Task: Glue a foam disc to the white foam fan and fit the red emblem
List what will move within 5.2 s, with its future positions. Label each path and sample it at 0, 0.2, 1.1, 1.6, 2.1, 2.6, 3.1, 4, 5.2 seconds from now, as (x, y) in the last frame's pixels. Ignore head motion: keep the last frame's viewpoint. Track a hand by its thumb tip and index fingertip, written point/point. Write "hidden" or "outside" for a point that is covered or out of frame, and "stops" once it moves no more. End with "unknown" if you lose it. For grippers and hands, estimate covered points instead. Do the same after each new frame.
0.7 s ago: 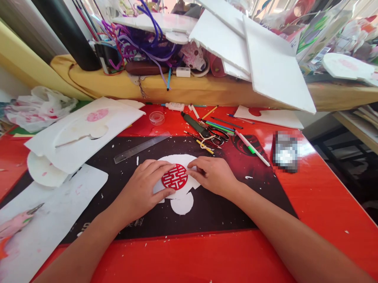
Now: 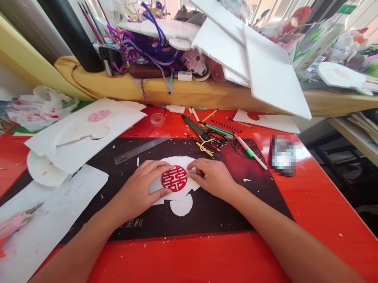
left hand: (172, 187)/(175, 169) (171, 186)/(175, 169) (172, 187)/(175, 171) (171, 187)/(175, 170) (171, 187)/(176, 170) (171, 187)/(175, 170) (171, 186)/(175, 170) (171, 187)/(176, 170) (172, 206)/(176, 171)

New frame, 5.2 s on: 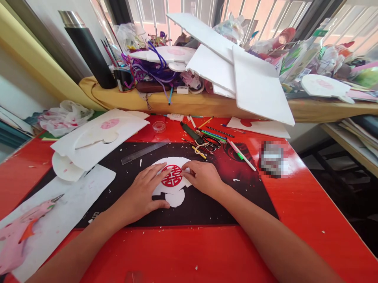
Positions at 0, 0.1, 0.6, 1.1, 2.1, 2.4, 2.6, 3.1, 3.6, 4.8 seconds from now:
left hand: (168, 201)/(172, 170) (168, 201)/(173, 171) (176, 200)/(179, 176) (175, 207)/(177, 176) (178, 207)/(179, 174) (176, 194)/(175, 174) (176, 194)/(175, 174) stops
right hand: (182, 173)/(183, 171) (182, 173)/(183, 171) (182, 172)/(183, 171) (191, 159)/(190, 163) (193, 156)/(193, 161) (193, 156)/(193, 161) (193, 156)/(193, 161) (192, 157)/(192, 162) (194, 145)/(193, 148) (202, 129)/(203, 131)

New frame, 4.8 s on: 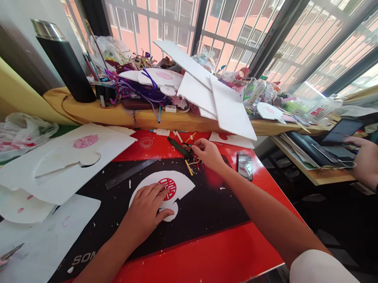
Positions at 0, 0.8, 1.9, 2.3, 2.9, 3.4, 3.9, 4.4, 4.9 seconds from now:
right hand: (193, 146)/(194, 148) (189, 178)/(191, 177) (211, 143)/(210, 142) (208, 140)/(209, 139) (205, 144)/(206, 146) (198, 171)/(203, 171) (200, 171)/(204, 172) (205, 153)/(205, 154) (205, 151)/(205, 153)

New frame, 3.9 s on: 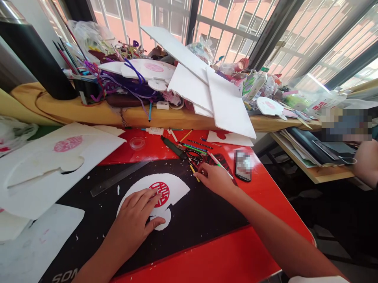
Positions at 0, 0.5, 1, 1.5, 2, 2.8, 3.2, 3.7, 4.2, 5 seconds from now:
dark gray pen: hidden hidden hidden (195, 156) (184, 173) (181, 177) (181, 180) (181, 185) (173, 201) (188, 186)
left hand: (163, 216)/(161, 196) (162, 215)/(161, 196) (163, 216)/(161, 196) (163, 215)/(162, 196) (163, 212)/(161, 196) (161, 214)/(161, 201) (160, 214)/(160, 199) (144, 201)/(149, 194) (157, 208)/(159, 204) (153, 214)/(157, 204)
right hand: (195, 174)/(200, 173) (201, 154)/(201, 154) (202, 151)/(201, 152) (199, 158)/(200, 159) (185, 180)/(188, 180) (185, 172)/(182, 175) (190, 165)/(188, 175) (188, 167)/(186, 179) (176, 187)/(174, 199) (180, 181)/(177, 189)

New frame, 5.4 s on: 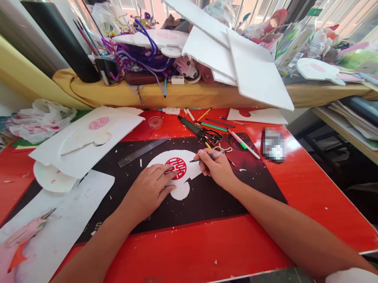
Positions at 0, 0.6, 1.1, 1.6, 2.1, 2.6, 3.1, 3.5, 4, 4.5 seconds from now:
dark gray pen: (207, 157) (205, 158) (205, 158) (206, 156) (209, 158) (221, 147) (223, 143) stops
red pencil with string tied on: (226, 155) (226, 155) (226, 155) (226, 155) (226, 155) (226, 155) (226, 155) (222, 152) (222, 154) (213, 153)
left hand: (173, 184)/(176, 175) (175, 186)/(176, 174) (183, 189)/(185, 171) (182, 187)/(184, 168) (181, 180)/(184, 165) stops
right hand: (197, 150)/(196, 161) (197, 150)/(196, 161) (197, 149)/(195, 160) (198, 149)/(196, 160) (198, 151)/(195, 162) (209, 144)/(207, 148) (231, 139)/(220, 134) (223, 155)/(229, 155) (219, 155)/(228, 163) (213, 157)/(214, 165)

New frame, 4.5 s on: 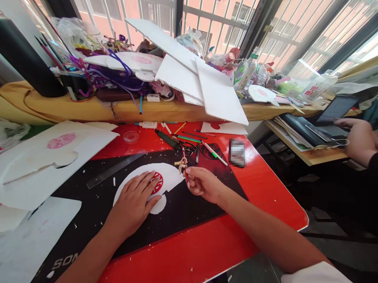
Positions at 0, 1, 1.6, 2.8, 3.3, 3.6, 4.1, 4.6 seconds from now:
red pencil with string tied on: (185, 166) (180, 157) (180, 156) (178, 155) (164, 172) (158, 184) (170, 175) (172, 170)
short yellow stick tied to string: (180, 164) (181, 153) (178, 155) (180, 152) (159, 167) (125, 184) (131, 151) (166, 116)
left hand: (158, 195)/(160, 180) (157, 194)/(159, 178) (140, 186)/(148, 177) (155, 193)/(158, 182) (150, 184)/(147, 157) (152, 182)/(148, 189) (151, 158)/(143, 163) (186, 125)/(176, 127)
right hand: (185, 170)/(187, 176) (168, 165)/(168, 165) (166, 162)/(169, 167) (166, 160)/(165, 164) (155, 182)/(162, 194) (153, 200)/(166, 204) (160, 192)/(165, 201) (163, 177)/(166, 191)

